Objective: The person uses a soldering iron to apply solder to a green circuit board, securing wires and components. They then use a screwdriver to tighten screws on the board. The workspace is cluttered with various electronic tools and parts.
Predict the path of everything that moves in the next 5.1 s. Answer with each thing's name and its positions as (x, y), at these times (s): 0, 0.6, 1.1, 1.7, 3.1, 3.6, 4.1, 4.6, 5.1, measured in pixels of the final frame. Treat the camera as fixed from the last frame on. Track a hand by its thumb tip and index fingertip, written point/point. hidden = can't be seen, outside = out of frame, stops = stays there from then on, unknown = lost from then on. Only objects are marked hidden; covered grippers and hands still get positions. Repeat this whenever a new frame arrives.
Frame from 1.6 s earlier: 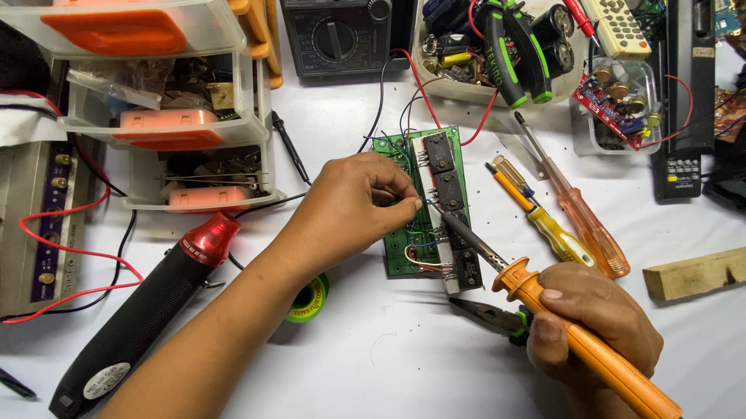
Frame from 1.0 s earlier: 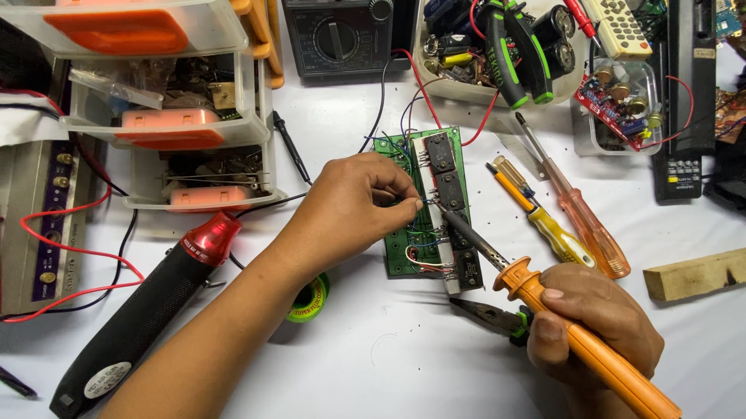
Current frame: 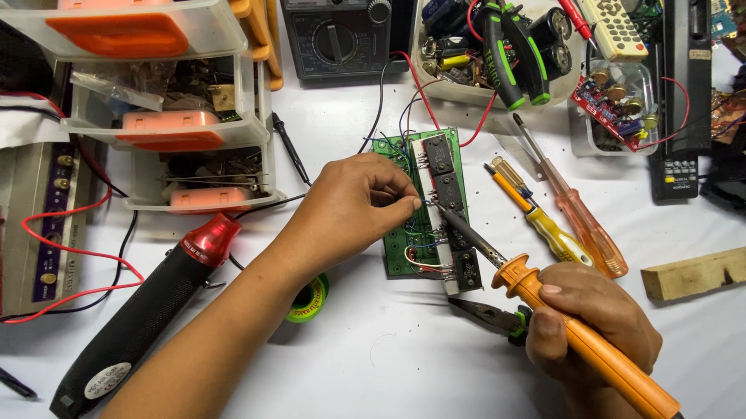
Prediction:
orange soldering iron: (539, 293) (551, 300) (593, 287) (623, 276) (670, 231) (599, 281) (582, 293) (568, 298) (565, 299)
green circuit board: (425, 208) (425, 208) (430, 210) (443, 216) (444, 218) (433, 215) stops
left hand: (412, 204)/(415, 204) (412, 208)/(417, 207) (416, 196)/(414, 200) (419, 197)/(416, 204) (426, 211)/(420, 216) (427, 220)/(413, 221) (424, 220)/(415, 224) stops
right hand: (547, 310)/(555, 291) (568, 323)/(571, 300) (626, 301)/(626, 285) (660, 284)/(650, 271) (688, 253)/(702, 231) (623, 295)/(619, 284) (611, 313)/(603, 294) (594, 320)/(589, 298) (586, 319)/(585, 303)

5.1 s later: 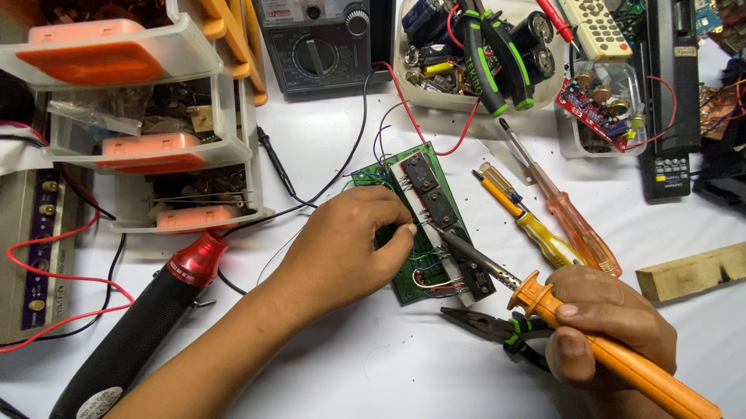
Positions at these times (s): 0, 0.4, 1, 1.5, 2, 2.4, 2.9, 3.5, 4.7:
right hand: (574, 329)/(574, 312) (563, 334)/(564, 315) (556, 332)/(561, 315) (557, 331)/(563, 313) (552, 331)/(557, 311) (553, 333)/(557, 312) stops

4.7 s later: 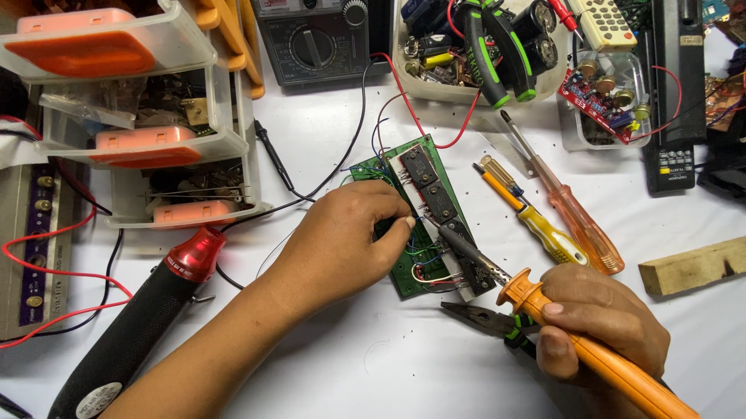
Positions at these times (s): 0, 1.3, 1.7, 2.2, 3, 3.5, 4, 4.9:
orange soldering iron: (543, 306) (591, 293) (618, 253) (665, 250) (675, 249) (675, 253) (646, 267) (600, 276)
left hand: (404, 225)/(407, 230) (404, 219)/(407, 222) (388, 203)/(393, 205) (293, 226)/(321, 207) (319, 165)/(317, 165) (291, 184)/(315, 177) (395, 228)/(404, 221) (409, 232)/(403, 234)
right hand: (552, 329)/(556, 311) (622, 305)/(614, 290) (660, 251)/(642, 248) (714, 256)/(691, 244) (721, 254)/(703, 248) (719, 257)/(703, 251) (687, 271)/(676, 261) (636, 279)/(629, 270)

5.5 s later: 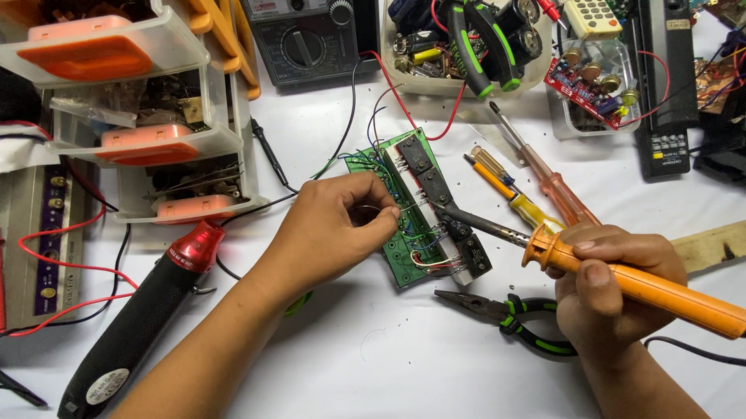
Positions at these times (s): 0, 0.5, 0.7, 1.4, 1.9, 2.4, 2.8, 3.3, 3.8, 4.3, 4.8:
left hand: (392, 217)/(385, 223) (393, 215)/(384, 225) (393, 215)/(387, 225) (394, 216)/(388, 226) (392, 216)/(388, 226) (391, 216)/(385, 226) (393, 216)/(386, 226) (393, 215)/(388, 225) (395, 212)/(389, 221) (376, 176)/(383, 178) (376, 212)/(382, 193)

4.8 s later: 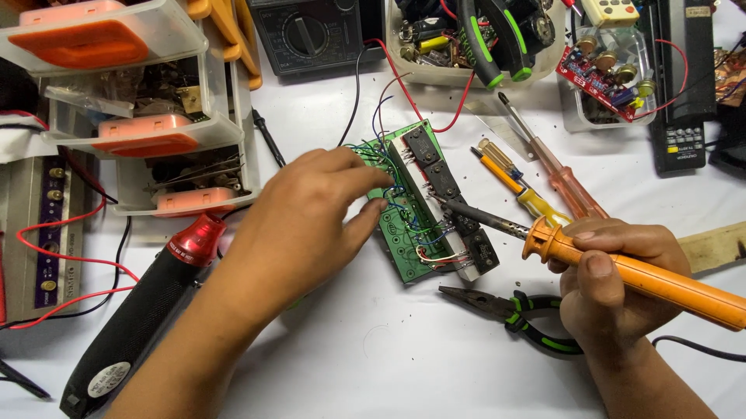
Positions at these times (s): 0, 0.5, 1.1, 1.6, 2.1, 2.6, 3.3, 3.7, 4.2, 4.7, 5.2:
orange soldering iron: (565, 249) (564, 250) (563, 250) (563, 249) (562, 249) (562, 249) (562, 251) (562, 252) (569, 252) (596, 261) (627, 261)
left hand: (380, 205)/(387, 186) (396, 203)/(397, 199) (402, 194)/(403, 196) (407, 202)/(409, 198) stops
right hand: (597, 251)/(595, 246) (596, 253)/(594, 243) (595, 252)/(590, 244) (594, 252)/(592, 244) (593, 252)/(591, 242) (594, 252)/(590, 244) (595, 253)/(591, 246) (596, 256)/(592, 246) (603, 257)/(601, 247) (636, 267)/(630, 255) (673, 268)/(664, 260)

